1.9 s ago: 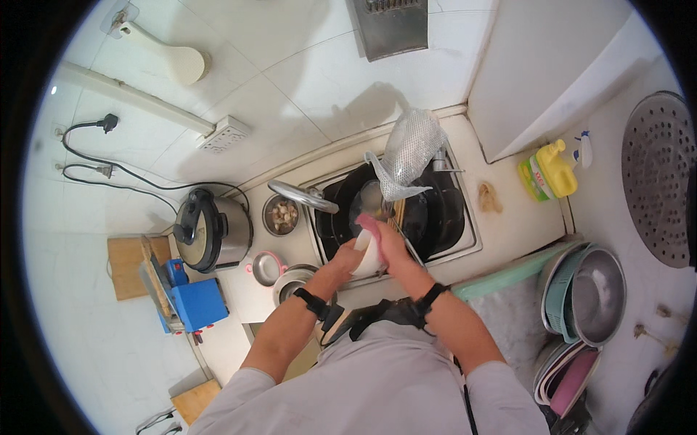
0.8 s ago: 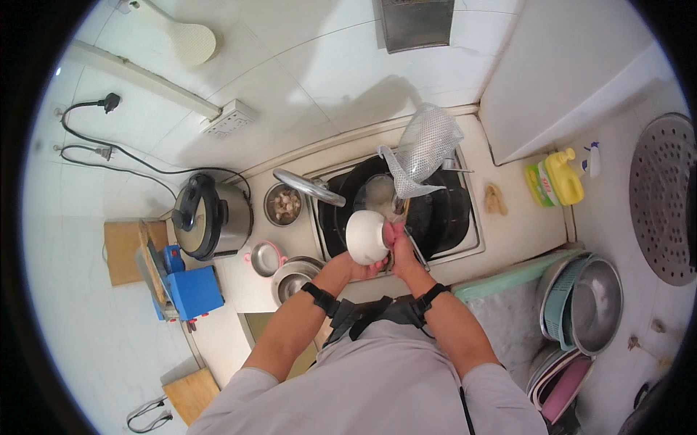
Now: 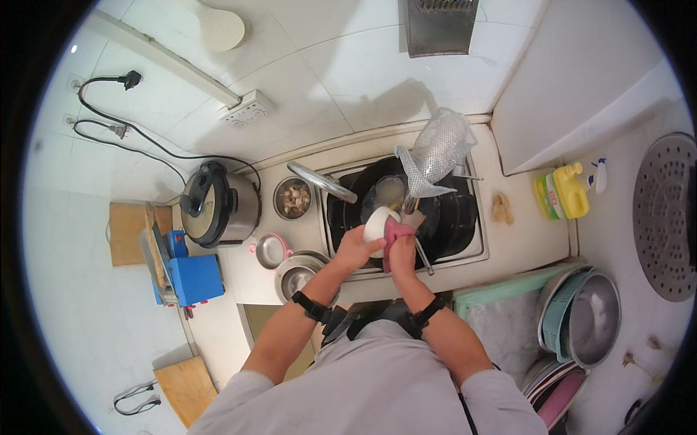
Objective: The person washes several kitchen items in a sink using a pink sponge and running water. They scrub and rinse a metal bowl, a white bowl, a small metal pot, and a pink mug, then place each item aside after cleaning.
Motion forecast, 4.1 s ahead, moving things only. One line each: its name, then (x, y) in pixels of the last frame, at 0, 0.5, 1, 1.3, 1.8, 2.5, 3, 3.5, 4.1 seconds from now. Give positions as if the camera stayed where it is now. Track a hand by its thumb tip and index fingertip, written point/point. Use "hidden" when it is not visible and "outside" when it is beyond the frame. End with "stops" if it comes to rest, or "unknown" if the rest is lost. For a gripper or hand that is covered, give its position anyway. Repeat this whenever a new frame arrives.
white ceramic bowl: (380, 231) (392, 224) (388, 233) (387, 234) (377, 235) (377, 236) (293, 275) (297, 286) (296, 286)
pink sponge cloth: (395, 236) (386, 259) (410, 249) (411, 230) (402, 219) (395, 231) (391, 241) (400, 233) (404, 232)
left hand: (384, 243)/(382, 233) (390, 253)/(390, 239) (373, 259)/(378, 253) (378, 258)/(369, 230) (369, 227)/(367, 223) (363, 231)/(367, 228) (283, 267)/(281, 255) (291, 280)/(286, 268) (278, 268)/(277, 264)
right hand: (403, 227)/(398, 224) (408, 217)/(379, 210) (417, 219)/(394, 217) (401, 235)/(399, 225) (397, 236)/(402, 224) (370, 248)/(366, 241) (398, 245)/(390, 241) (402, 232)/(397, 226) (408, 231)/(402, 222)

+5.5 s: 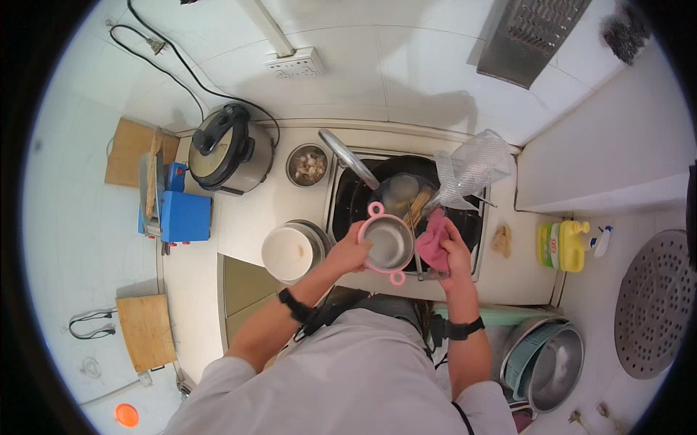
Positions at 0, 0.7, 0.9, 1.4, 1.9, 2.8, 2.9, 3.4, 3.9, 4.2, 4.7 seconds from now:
pink sponge cloth: (433, 241) (412, 223) (405, 218) (406, 220) (409, 225) (390, 238) (397, 231) (395, 236) (393, 242) (389, 221) (414, 228)
pink and blue two-handled steel bowl: (386, 243) (400, 228) (401, 232) (395, 227) (402, 235) (394, 252) (396, 242) (393, 227) (392, 229) (396, 229) (393, 236)
left hand: (367, 242)/(367, 224) (391, 221)/(384, 213) (392, 220)/(386, 215) (387, 226)/(378, 212) (385, 240)/(384, 215) (386, 258)/(396, 227) (387, 253)/(389, 218) (379, 219)/(380, 205) (377, 213)/(383, 205) (380, 212)/(387, 207) (381, 212)/(394, 225)
right hand: (439, 240)/(439, 218) (394, 244)/(392, 236) (403, 228)/(403, 220) (412, 228)/(419, 216) (414, 232)/(421, 220) (395, 225)/(393, 213) (409, 219)/(412, 203) (382, 240)/(380, 228) (394, 247)/(391, 240) (384, 229)/(388, 217) (407, 232)/(405, 220)

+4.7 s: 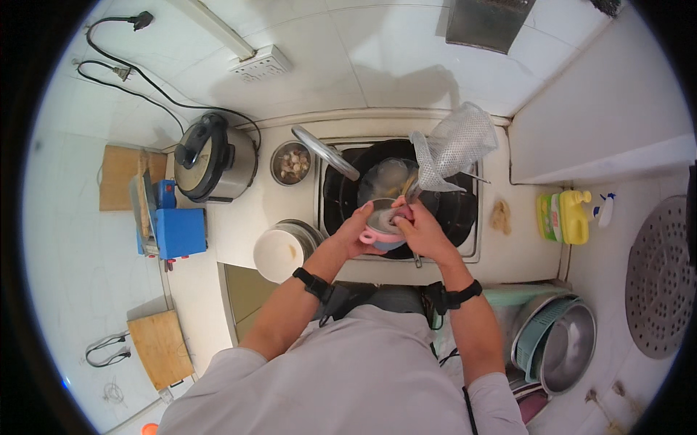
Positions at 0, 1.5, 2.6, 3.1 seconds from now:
pink and blue two-handled steel bowl: (384, 225) (382, 232) (372, 211) (365, 213)
left hand: (370, 201)/(386, 213) (367, 233)/(368, 215) (381, 199)/(401, 207) (374, 209)/(391, 216)
right hand: (397, 219)/(394, 207) (423, 201)/(421, 194) (396, 220)/(399, 207) (383, 228)/(384, 212)

